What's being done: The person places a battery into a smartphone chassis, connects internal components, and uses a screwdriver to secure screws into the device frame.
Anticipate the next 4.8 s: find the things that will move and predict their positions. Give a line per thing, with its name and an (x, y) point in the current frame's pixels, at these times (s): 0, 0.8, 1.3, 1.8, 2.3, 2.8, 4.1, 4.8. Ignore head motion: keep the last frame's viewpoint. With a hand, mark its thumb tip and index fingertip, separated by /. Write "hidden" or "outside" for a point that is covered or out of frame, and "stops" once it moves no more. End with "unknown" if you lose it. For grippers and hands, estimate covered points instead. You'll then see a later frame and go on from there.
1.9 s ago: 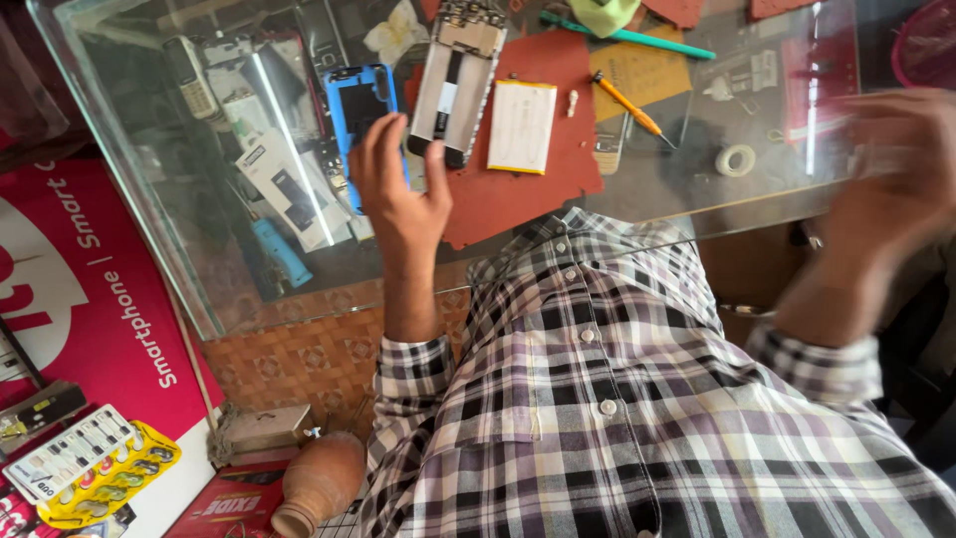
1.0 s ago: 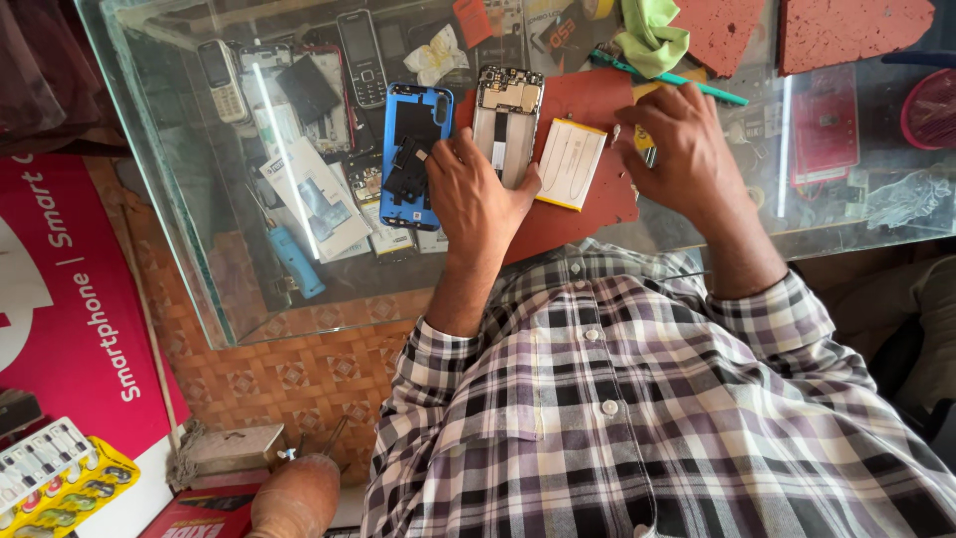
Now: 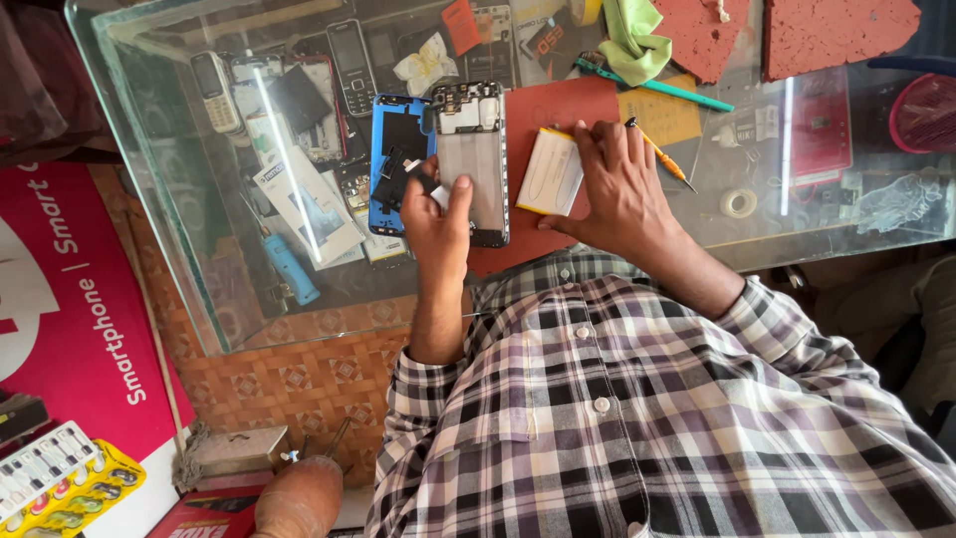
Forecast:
smartphone chassis: (471, 161) (414, 188) (430, 203) (415, 209) (423, 209) (383, 232) (360, 241) (332, 256)
white battery with yellow edges: (553, 173) (556, 188) (442, 224) (423, 236) (404, 235) (363, 258) (328, 271) hidden
left hand: (465, 179)/(447, 158) (426, 249)/(400, 170) (447, 268)/(411, 190) (436, 291)/(397, 198) (421, 247)/(406, 196) (368, 275)/(358, 215) (361, 284)/(327, 242) (326, 268)/(319, 245)
right hand: (544, 228)/(581, 121) (611, 149)/(535, 132) (464, 226)/(469, 197) (442, 232)/(456, 202) (432, 234)/(451, 193) (401, 215)/(406, 186) (364, 237)/(373, 208) (336, 266)/(341, 244)

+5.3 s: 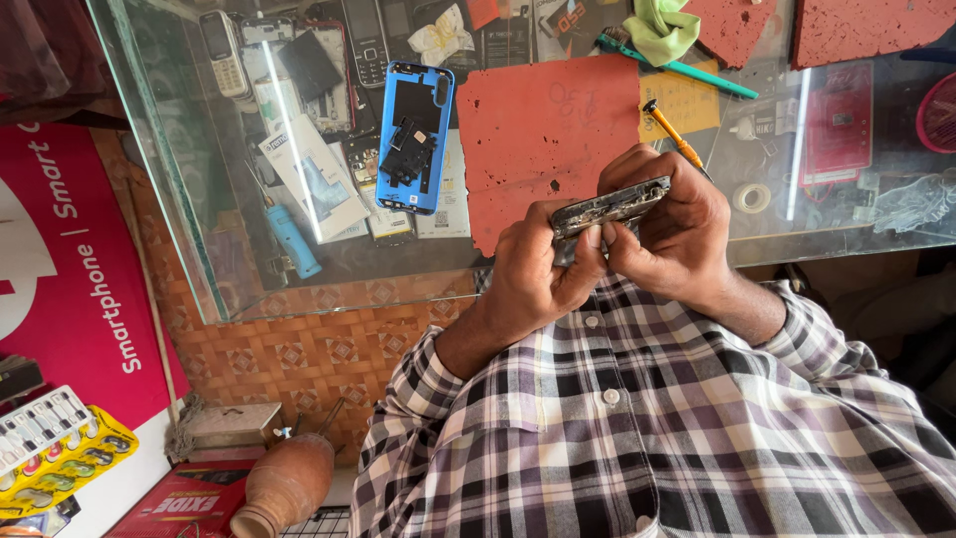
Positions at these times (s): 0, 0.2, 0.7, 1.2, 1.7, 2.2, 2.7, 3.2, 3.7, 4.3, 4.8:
smartphone chassis: (605, 221) (599, 210) (594, 209) (588, 213) (596, 207) (571, 209) (566, 212) (537, 197) (550, 199) (548, 172) (525, 152)
white battery with yellow edges: hidden hidden (600, 240) (602, 243) (592, 240) (582, 236) (577, 240) (553, 226) (568, 228) (559, 198) (540, 172)
left hand: (598, 234)/(585, 215) (590, 223)/(586, 203) (590, 224)/(577, 190) (582, 215)/(573, 195) (589, 222)/(581, 188) (561, 201)/(557, 169) (564, 194)/(561, 178) (530, 172)/(527, 154) (550, 181)/(543, 164) (543, 138)/(538, 125) (507, 114)/(506, 103)
right hand: (609, 225)/(627, 201) (609, 220)/(619, 183) (624, 200)/(630, 179) (621, 209)/(622, 183) (606, 214)/(608, 181) (632, 204)/(620, 159) (612, 192)/(617, 189) (597, 214)/(590, 187) (611, 182)/(602, 171) (607, 163)/(592, 147) (605, 201)/(587, 182)

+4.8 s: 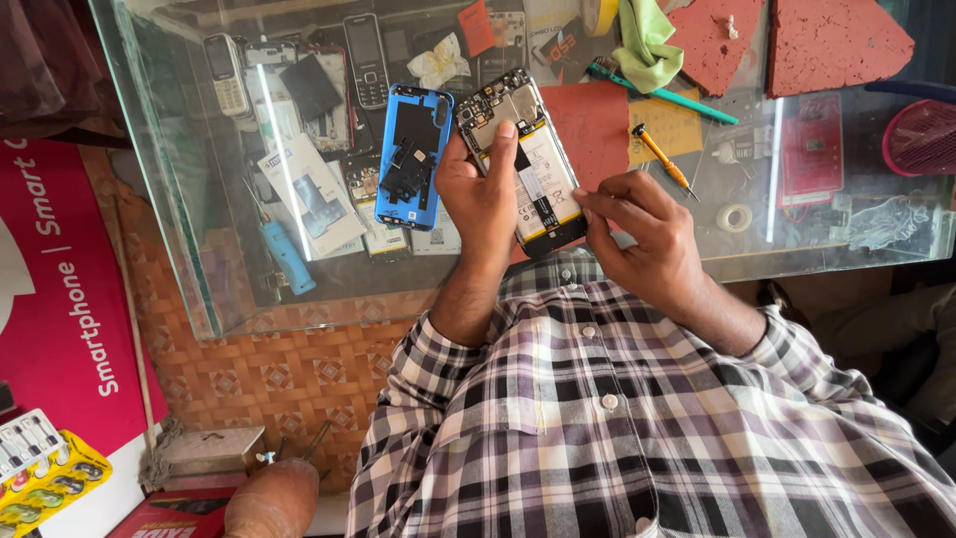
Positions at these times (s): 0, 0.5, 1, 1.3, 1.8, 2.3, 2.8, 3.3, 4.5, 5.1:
smartphone chassis: (523, 164) (550, 191) (596, 235) (591, 228) (590, 250) (593, 252) (595, 251) (601, 256) (605, 250) (609, 248)
white battery with yellow edges: (536, 184) (557, 215) (602, 259) (598, 253) (590, 274) (594, 277) (596, 276) (595, 281) (607, 277) (610, 276)
left hand: (506, 127)/(505, 117) (537, 163)/(538, 152) (584, 215)/(586, 203) (582, 209)/(585, 197) (590, 232)/(578, 162) (597, 234)/(588, 163) (599, 235)/(592, 165) (579, 222)/(595, 193) (610, 240)/(596, 172) (608, 239)/(595, 173)
right hand: (599, 211)/(582, 193) (639, 209)/(634, 191) (649, 196)/(650, 188) (635, 192)/(649, 168) (624, 211)/(638, 179) (627, 216)/(651, 186) (637, 210)/(658, 192) (637, 217)/(652, 192) (628, 225)/(661, 207) (627, 214)/(661, 192)

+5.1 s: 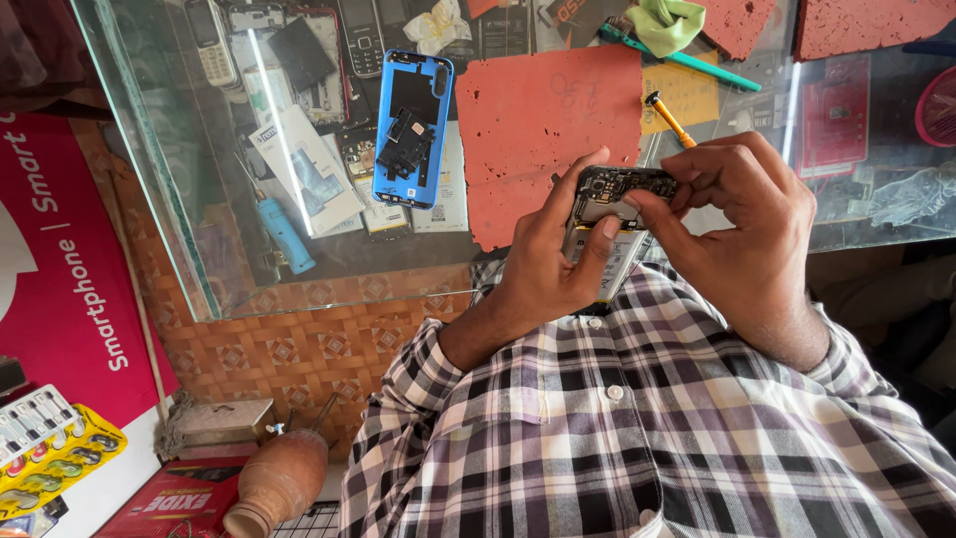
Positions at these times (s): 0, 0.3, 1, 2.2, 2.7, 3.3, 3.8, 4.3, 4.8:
smartphone chassis: (614, 233) (615, 235) (609, 239) (605, 231) (607, 229) (607, 229) (547, 152) (547, 193) (560, 203)
white battery with yellow edges: (615, 263) (616, 265) (610, 268) (606, 261) (612, 261) (611, 262) (555, 162) hidden hidden
left hand: (613, 223)/(600, 151) (613, 226)/(601, 156) (604, 218)/(603, 182) (591, 217)/(594, 172) (597, 220)/(594, 171) (600, 217)/(594, 172) (490, 149)/(509, 119) (502, 172)/(509, 139) (547, 169)/(535, 160)
right hand: (634, 197)/(672, 172) (635, 198)/(675, 179) (641, 206)/(658, 175) (629, 221)/(630, 180) (632, 221)/(632, 181) (619, 219)/(626, 175) (582, 219)/(556, 168) (582, 232)/(565, 183) (593, 206)/(592, 209)

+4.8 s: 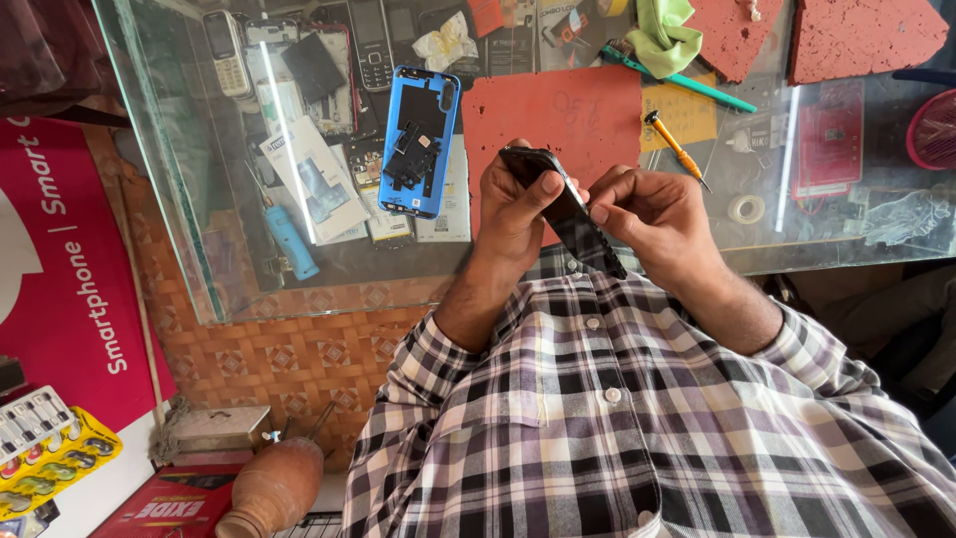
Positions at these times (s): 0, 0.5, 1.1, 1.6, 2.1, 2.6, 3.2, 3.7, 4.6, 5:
left hand: (553, 177)/(542, 169) (562, 182)/(544, 166) (561, 180)/(545, 172) (564, 178)/(553, 173) (568, 179)/(558, 172) stops

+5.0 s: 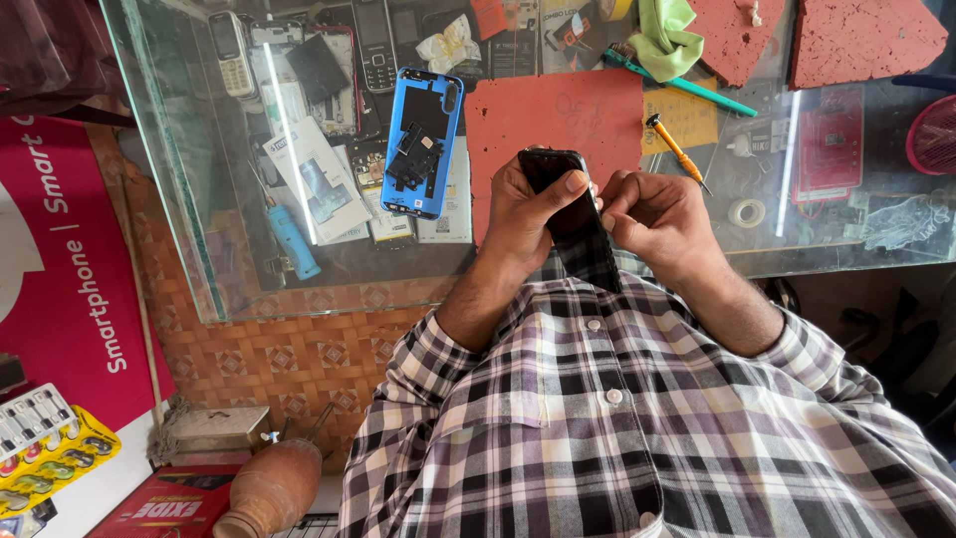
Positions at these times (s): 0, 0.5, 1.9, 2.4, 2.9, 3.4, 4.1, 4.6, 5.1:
smartphone chassis: (572, 218) (572, 219) (566, 194) (572, 176) (560, 167) (554, 160) (575, 153) (620, 157) (622, 159)
white battery with yellow edges: hidden hidden hidden hidden hidden (566, 159) (586, 152) (631, 158) (634, 158)
light green cloth: (666, 37) (666, 37) (666, 37) (666, 37) (666, 37) (666, 37) (870, 16) (894, 131) (894, 131)
orange precision screwdriver: (678, 151) (678, 151) (678, 151) (678, 151) (678, 151) (678, 151) (678, 151) (719, 155) (765, 137)
red rectangular work mat: (554, 160) (554, 160) (554, 160) (554, 160) (554, 160) (554, 160) (554, 160) (611, 165) (613, 167)
teal toothbrush: (681, 84) (681, 84) (681, 84) (681, 84) (681, 84) (681, 84) (681, 84) (739, 90) (731, 87)
left hand: (577, 176)/(568, 174) (577, 179)/(568, 175) (563, 149)/(564, 145) (508, 129)/(539, 135) (516, 176)/(537, 149) (530, 204)/(520, 170) (545, 198)/(533, 159) (588, 203)/(575, 166) (445, 182)/(398, 152)
right hand: (609, 222)/(615, 224) (608, 224)/(615, 226) (608, 213)/(602, 196) (607, 200)/(596, 201) (608, 196)/(599, 173) (609, 190)/(584, 158) (883, 65)/(886, 35) (727, 160)/(750, 152) (771, 159)/(769, 157)

